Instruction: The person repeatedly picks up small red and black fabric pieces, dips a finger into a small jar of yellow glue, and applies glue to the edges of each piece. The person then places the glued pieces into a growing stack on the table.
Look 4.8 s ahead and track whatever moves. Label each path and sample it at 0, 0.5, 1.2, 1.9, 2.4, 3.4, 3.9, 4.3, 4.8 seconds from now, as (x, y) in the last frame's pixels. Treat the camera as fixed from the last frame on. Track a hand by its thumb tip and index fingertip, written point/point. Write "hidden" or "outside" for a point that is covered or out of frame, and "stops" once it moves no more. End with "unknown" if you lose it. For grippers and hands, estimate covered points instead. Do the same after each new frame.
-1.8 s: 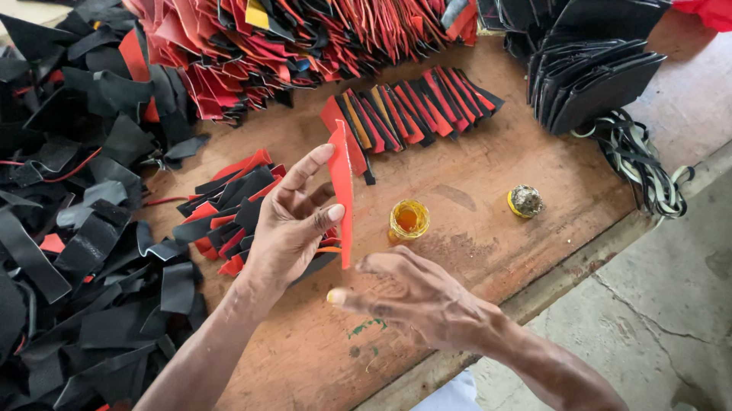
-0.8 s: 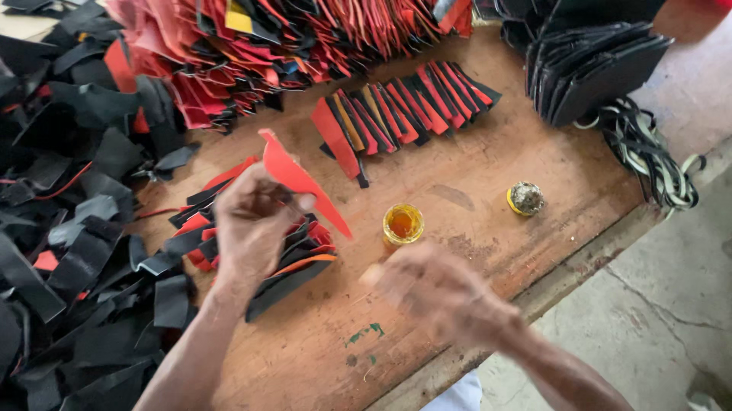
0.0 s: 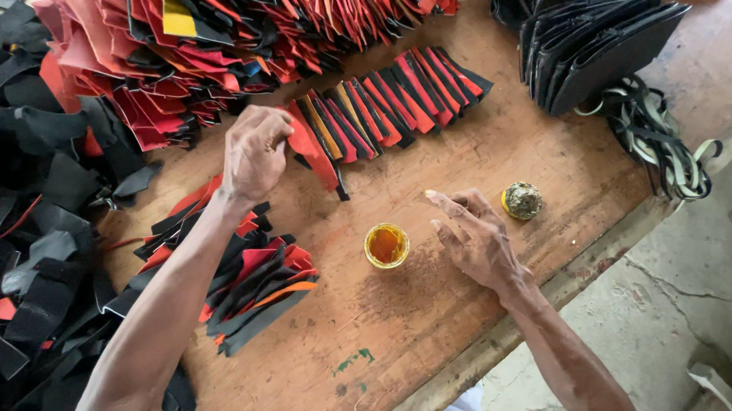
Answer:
long dark gray fabric strip: (263, 322) (263, 322) (263, 322) (263, 322) (263, 322) (298, 315) (314, 311) (294, 320) (298, 287)
small bunch of red and black fabric pieces: (238, 269) (238, 269) (238, 269) (238, 269) (219, 282) (204, 301) (217, 304) stops
small jar of yellow glue: (387, 245) (387, 245) (387, 245) (387, 245) (387, 245) (363, 247) stops
left hand: (283, 134)/(285, 130) (285, 139)/(286, 134) (294, 155)/(298, 151) (228, 165)/(228, 147) (228, 189)/(216, 180) (289, 326)/(304, 292) (304, 322)/(304, 309) (294, 306)/(284, 299) (283, 254)/(282, 223)
right hand: (436, 222)/(432, 191) (434, 223)/(429, 190) (431, 225)/(428, 190) (385, 315)/(387, 277) (271, 304)/(253, 238) (351, 284)/(381, 178) (381, 296)/(357, 257) (385, 290)/(362, 252) (389, 301)/(405, 234)

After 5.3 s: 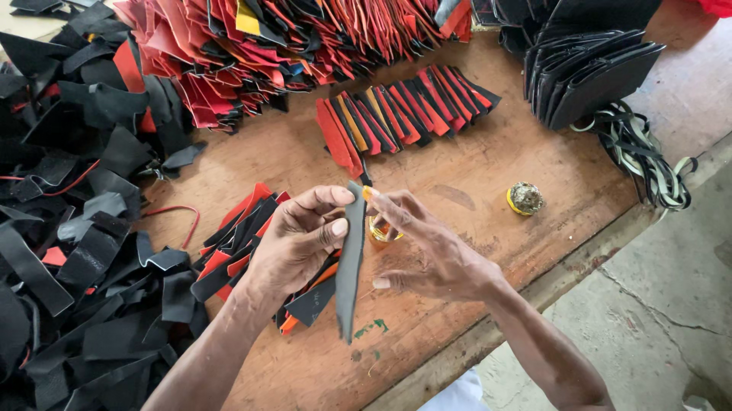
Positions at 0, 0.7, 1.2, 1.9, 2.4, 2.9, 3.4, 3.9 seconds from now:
long dark gray fabric strip: (350, 260) (336, 217) (332, 209) (342, 229) (343, 228) (299, 138) (319, 121) (331, 141)
left hand: (340, 226)/(346, 199) (330, 221)/(324, 154) (326, 216)/(316, 150) (336, 223)/(338, 166) (340, 221)/(337, 163) (294, 138)/(293, 129) (317, 133)/(313, 119) (323, 158)/(332, 151)
right hand: (375, 288)/(370, 189) (376, 295)/(351, 267) (372, 298)/(340, 268) (387, 240)/(360, 213) (366, 242)/(360, 208) (453, 208)/(457, 175) (449, 209)/(452, 175) (446, 210)/(451, 176)

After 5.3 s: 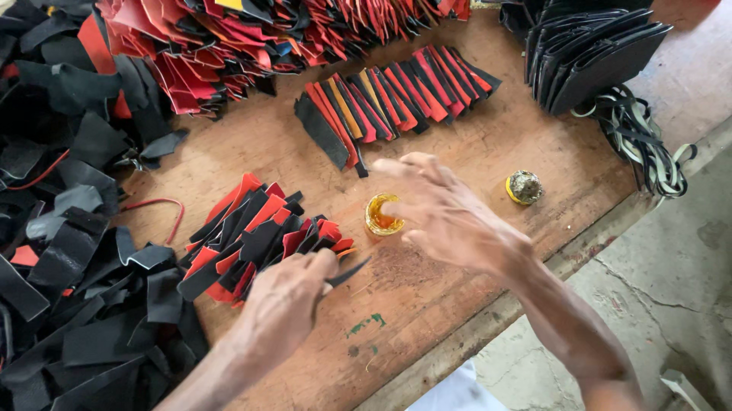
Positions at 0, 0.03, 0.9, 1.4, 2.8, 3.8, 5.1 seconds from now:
triangular dark gray fabric piece: (335, 281) (332, 282) (353, 236) (359, 226) (323, 179) (327, 134) (323, 134)
left hand: (314, 292)/(328, 272) (311, 291)/(324, 272) (347, 232)/(361, 187) (350, 230)/(357, 179) (304, 189)/(313, 178) (315, 147)/(324, 142) (306, 149)/(317, 138)
right hand: (408, 242)/(390, 212) (410, 242)/(391, 211) (393, 260)/(403, 157) (377, 276)/(374, 191) (441, 189)/(465, 133) (440, 203)/(456, 158) (437, 206)/(452, 162)

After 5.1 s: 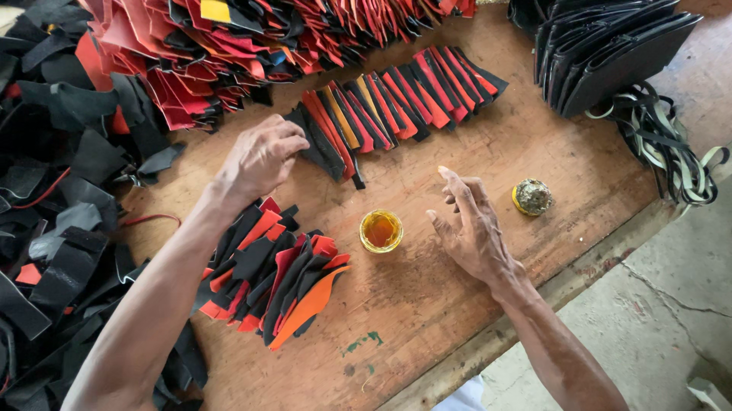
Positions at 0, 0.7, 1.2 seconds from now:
triangular dark gray fabric piece: (311, 139) (289, 140) (289, 140)
left hand: (294, 156)/(305, 144) (261, 183)/(252, 148) (273, 170)/(266, 135)
right hand: (431, 214)/(444, 168) (439, 207)/(462, 163) (437, 202)/(462, 154)

